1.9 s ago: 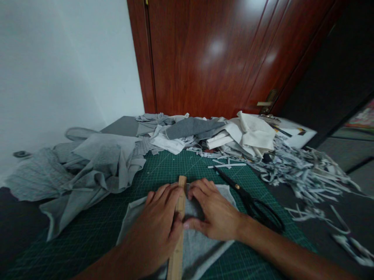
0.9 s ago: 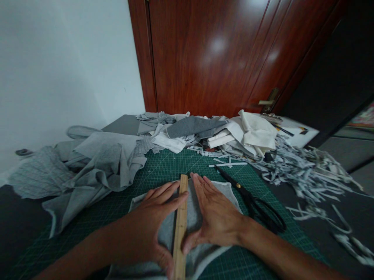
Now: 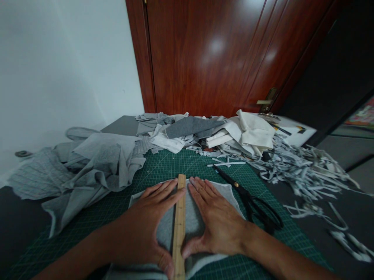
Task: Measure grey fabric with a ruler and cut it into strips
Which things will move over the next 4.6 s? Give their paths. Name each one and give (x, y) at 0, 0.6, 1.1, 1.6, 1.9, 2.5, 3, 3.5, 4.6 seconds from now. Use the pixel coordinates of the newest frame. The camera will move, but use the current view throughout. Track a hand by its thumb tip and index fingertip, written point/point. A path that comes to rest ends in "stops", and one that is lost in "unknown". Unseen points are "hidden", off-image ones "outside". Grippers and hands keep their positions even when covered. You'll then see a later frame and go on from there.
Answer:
wooden ruler: (179, 227) (181, 228) (181, 231) (181, 234) (181, 235) (186, 236) (188, 237) (191, 239) (188, 242)
left hand: (176, 277)/(185, 190) (177, 276)/(185, 189) outside/(186, 190) (192, 276)/(186, 191) (187, 224)/(184, 189) (171, 244)/(184, 214) outside/(186, 203) outside/(185, 198) outside/(188, 198)
right hand: (184, 258)/(187, 185) (186, 276)/(182, 190) outside/(183, 187) outside/(185, 190) outside/(183, 191) outside/(180, 193) outside/(180, 193) outside/(181, 192) outside/(181, 190)

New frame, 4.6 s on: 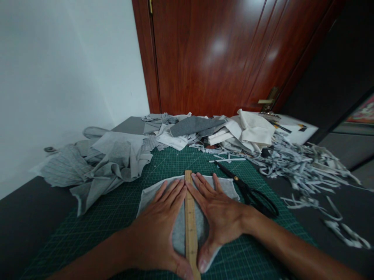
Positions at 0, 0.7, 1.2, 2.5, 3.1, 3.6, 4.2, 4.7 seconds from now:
left hand: (188, 276)/(191, 188) (176, 247)/(192, 224) (174, 265)/(194, 242) outside/(201, 236) (192, 272)/(203, 215) (188, 270)/(197, 216) (186, 272)/(194, 227) (187, 278)/(195, 220)
right hand: (207, 277)/(184, 181) (208, 273)/(184, 185) (206, 275)/(187, 184) outside/(184, 183) outside/(189, 179) outside/(186, 191) (183, 237)/(185, 190) (186, 252)/(187, 184)

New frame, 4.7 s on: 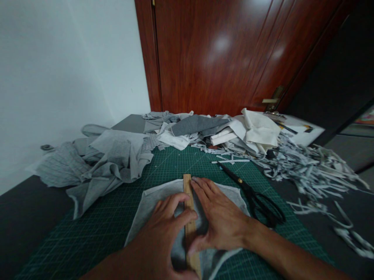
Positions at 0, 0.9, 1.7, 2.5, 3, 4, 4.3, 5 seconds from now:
wooden ruler: (191, 227) (189, 236) (189, 233) (189, 230) (189, 225) (188, 220) (189, 225) (190, 221)
left hand: outside/(198, 225) outside/(196, 263) outside/(200, 200) outside/(193, 197) outside/(194, 197) (187, 277)/(192, 192) (192, 279)/(193, 192) unknown
right hand: (188, 259)/(189, 185) (193, 279)/(193, 180) outside/(193, 180) (194, 276)/(192, 183) (192, 274)/(190, 184) (194, 268)/(191, 184) outside/(191, 185) outside/(190, 185)

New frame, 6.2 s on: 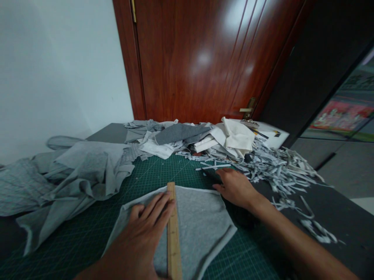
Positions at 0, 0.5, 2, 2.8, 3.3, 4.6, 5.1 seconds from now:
wooden ruler: (173, 232) (173, 232) (174, 240) stops
small pale blue tailor's chalk: hidden (206, 174) (177, 186) (183, 179) (178, 181) (175, 186) (177, 186)
left hand: outside/(175, 203) (171, 274)/(176, 203) outside/(180, 212) outside/(176, 204) outside/(176, 203) stops
right hand: (216, 184)/(216, 179) (215, 174)/(215, 172) (176, 184)/(178, 184) (181, 178)/(184, 177) (174, 182)/(178, 178) (178, 185)/(176, 186) (179, 190)/(175, 193)

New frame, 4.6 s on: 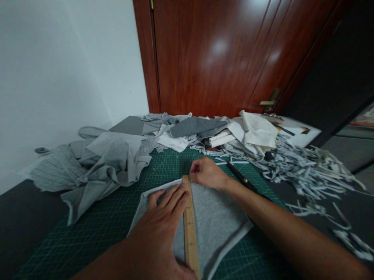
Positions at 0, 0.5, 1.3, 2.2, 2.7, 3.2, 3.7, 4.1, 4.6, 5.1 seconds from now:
small pale blue tailor's chalk: (191, 178) (193, 179) (198, 179) (193, 182) (186, 173) (192, 178) (192, 181) (193, 179) stops
right hand: (193, 177)/(191, 178) (194, 183)/(191, 184) (196, 179)/(200, 180) (194, 183)/(195, 181) (186, 172)/(189, 171) (192, 176)/(193, 176) (193, 181)/(193, 181) (193, 177)/(194, 177) stops

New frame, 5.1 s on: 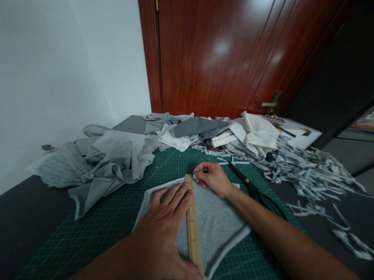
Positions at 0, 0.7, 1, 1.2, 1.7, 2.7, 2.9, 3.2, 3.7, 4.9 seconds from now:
small pale blue tailor's chalk: (195, 177) (194, 177) (194, 177) (194, 177) (197, 173) (200, 190) hidden hidden hidden hidden
right hand: (195, 175)/(196, 174) (194, 176)/(195, 175) (194, 177)/(195, 175) (195, 177)/(195, 175) (195, 170)/(198, 169) (196, 188)/(194, 185) (195, 183)/(194, 181) (196, 175)/(194, 174) (196, 185)/(194, 184) (201, 201)/(199, 201)

